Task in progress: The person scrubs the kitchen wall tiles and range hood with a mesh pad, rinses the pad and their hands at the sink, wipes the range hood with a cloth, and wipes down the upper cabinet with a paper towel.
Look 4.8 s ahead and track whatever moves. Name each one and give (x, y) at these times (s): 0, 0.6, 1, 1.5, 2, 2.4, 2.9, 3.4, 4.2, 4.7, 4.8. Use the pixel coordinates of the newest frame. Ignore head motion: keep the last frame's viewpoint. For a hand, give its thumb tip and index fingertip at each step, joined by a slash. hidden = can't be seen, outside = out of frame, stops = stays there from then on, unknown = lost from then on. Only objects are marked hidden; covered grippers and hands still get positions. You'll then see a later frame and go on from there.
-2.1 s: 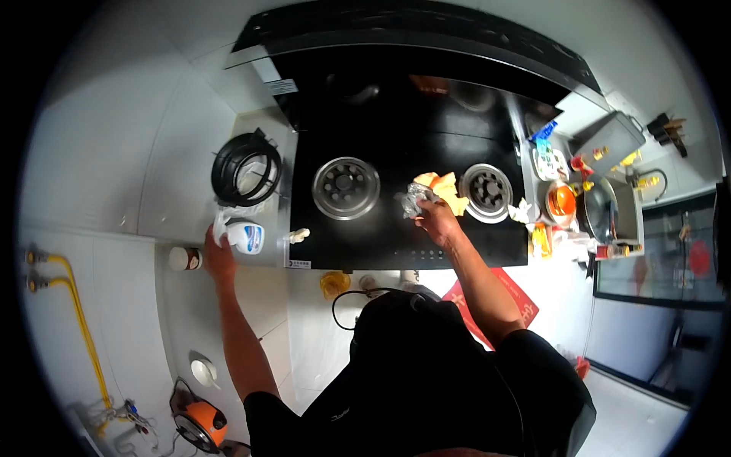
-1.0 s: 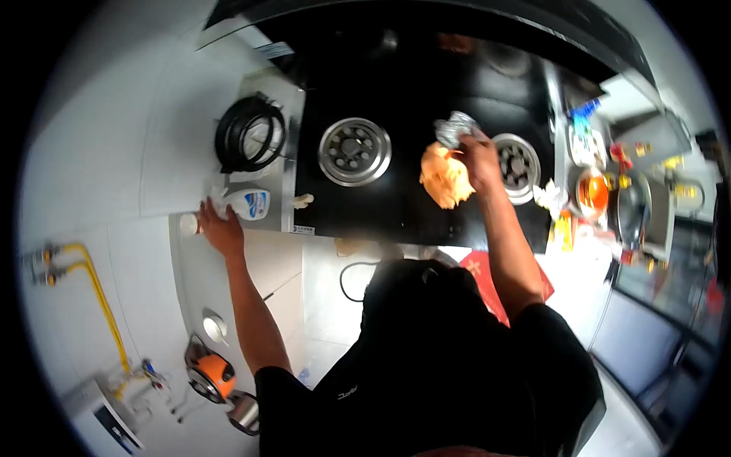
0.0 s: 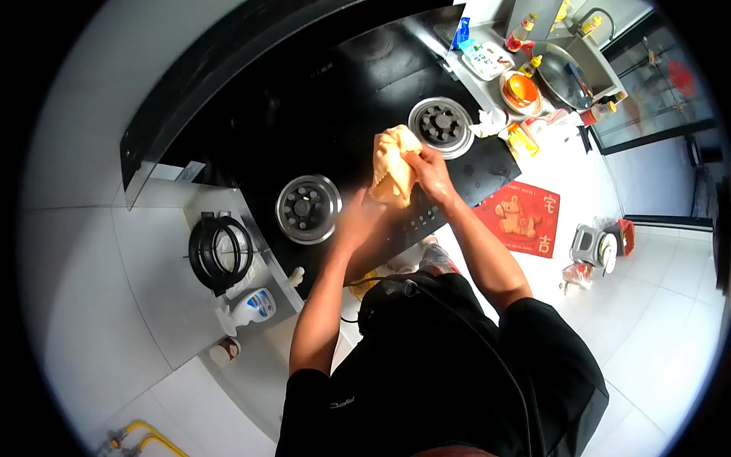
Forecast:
orange cloth: (394, 163) (426, 100) (501, 10) outside (253, 56) (333, 14) outside (242, 52) (129, 209) (163, 150) (175, 129)
left hand: (382, 208)/(370, 190) (413, 132)/(406, 115) (289, 59)/(269, 28) (228, 82)/(207, 51) (221, 80)/(197, 51) (217, 77)/(191, 50) (219, 79)/(178, 56) (273, 289)/(241, 282) (291, 354)/(269, 353) (297, 333)/(278, 328) (298, 323)/(282, 317)
right hand: (403, 154)/(397, 151) (446, 93)/(417, 82) (524, 11)/outside outside (252, 43)/(254, 47) outside outside (247, 39)/(250, 34) (122, 200)/(127, 186) (163, 129)/(170, 123) (179, 105)/(187, 99)

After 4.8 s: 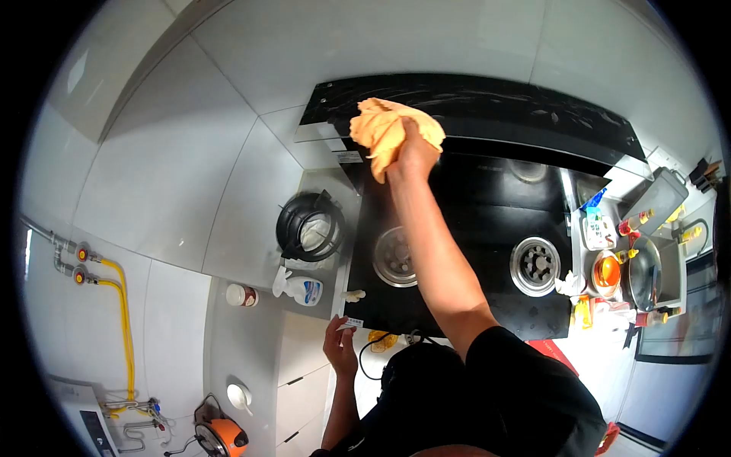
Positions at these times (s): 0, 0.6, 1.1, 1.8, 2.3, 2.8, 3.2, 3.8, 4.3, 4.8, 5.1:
orange cloth: (391, 130) (564, 146) (651, 136) (395, 78) (359, 100) (615, 120) (641, 147) (336, 126) (468, 127) (659, 196) (632, 180)
left hand: (347, 330)/(337, 316) (388, 298)/(384, 283) (401, 298)/(399, 287) (348, 323)/(351, 316) (343, 320)/(347, 314) (397, 300)/(398, 294) (402, 308)/(403, 302) (340, 330)/(345, 323) (336, 321)/(341, 315) (440, 296)/(441, 288) (500, 322)/(500, 313)
right hand: (407, 117)/(411, 117) (590, 140)/(588, 140) (639, 140)/(640, 145) (385, 96)/(395, 91) (359, 123)/(367, 116) (613, 131)/(613, 131) (636, 156)/(638, 156) (348, 148)/(341, 126) (477, 152)/(470, 125) (657, 205)/(657, 199) (643, 186)/(636, 167)

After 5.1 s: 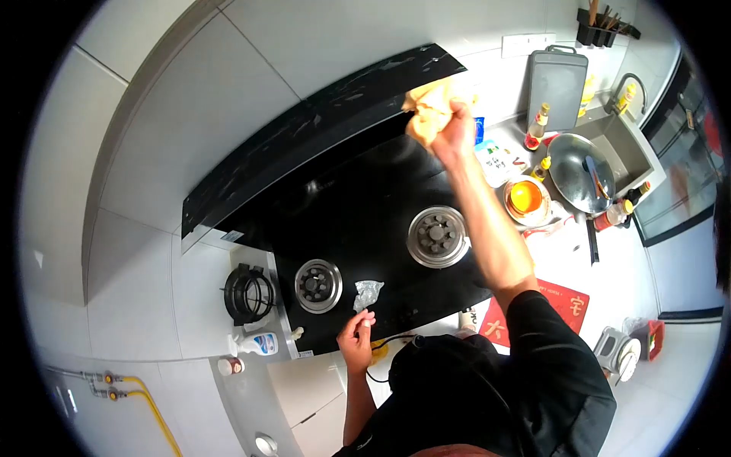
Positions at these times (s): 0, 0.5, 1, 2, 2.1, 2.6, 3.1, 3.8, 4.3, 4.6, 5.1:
orange cloth: (434, 107) (278, 198) (402, 124) (444, 96) (426, 102) (369, 126) (372, 122) (483, 103) (347, 284) (419, 261) (491, 244)
left hand: (363, 320)/(364, 312) (342, 357)/(343, 348) (341, 345)/(343, 339) (360, 342)/(360, 336) (360, 340)/(360, 333) (347, 338)/(348, 331) (337, 346)/(339, 340) (322, 356)/(324, 350) (353, 281)/(381, 277) (355, 268)/(370, 259) (503, 237)/(488, 217)
right hand: (451, 102)/(434, 90) (281, 199)/(274, 189) (412, 111)/(405, 101) (440, 75)/(441, 77) (421, 81)/(422, 83) (361, 112)/(368, 115) (363, 111)/(368, 111) (477, 85)/(477, 88) (384, 279)/(370, 286) (405, 286)/(400, 269) (494, 239)/(476, 235)

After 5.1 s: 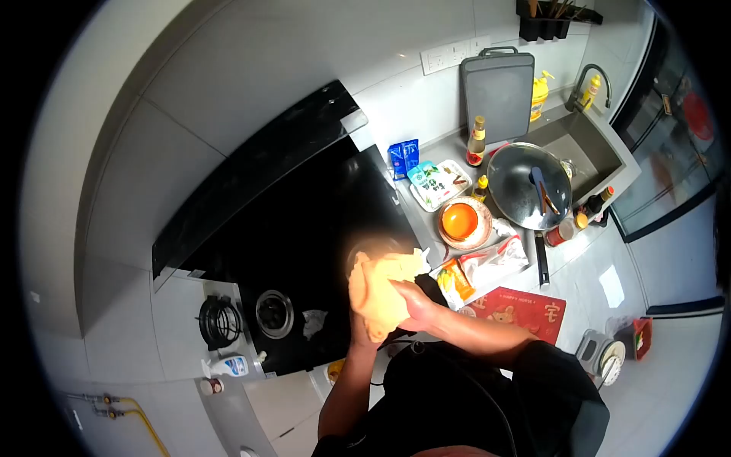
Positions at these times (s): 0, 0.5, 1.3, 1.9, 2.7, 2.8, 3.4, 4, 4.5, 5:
orange cloth: (380, 290) (385, 280) (397, 330) (418, 297) (411, 300) stops
white paper towel: hidden hidden hidden (503, 241) (525, 245) (524, 243) (507, 228) (505, 224) (549, 120) outside
left hand: (381, 288)/(372, 266) (376, 299)/(383, 275) (392, 325)/(389, 318) (425, 290)/(414, 285) (473, 271)/(477, 270) (472, 271)/(474, 260) (491, 235)/(485, 229) (432, 271)/(430, 273) (412, 283)/(410, 279) (403, 337)/(403, 336)
right hand: (382, 286)/(365, 282) (398, 302)/(401, 255) (512, 255)/(507, 248) (510, 234)/(506, 231) (529, 221)/(524, 219) (528, 217)/(522, 215) (500, 195)/(497, 202) (509, 201)/(502, 202) (569, 110)/(554, 96) outside

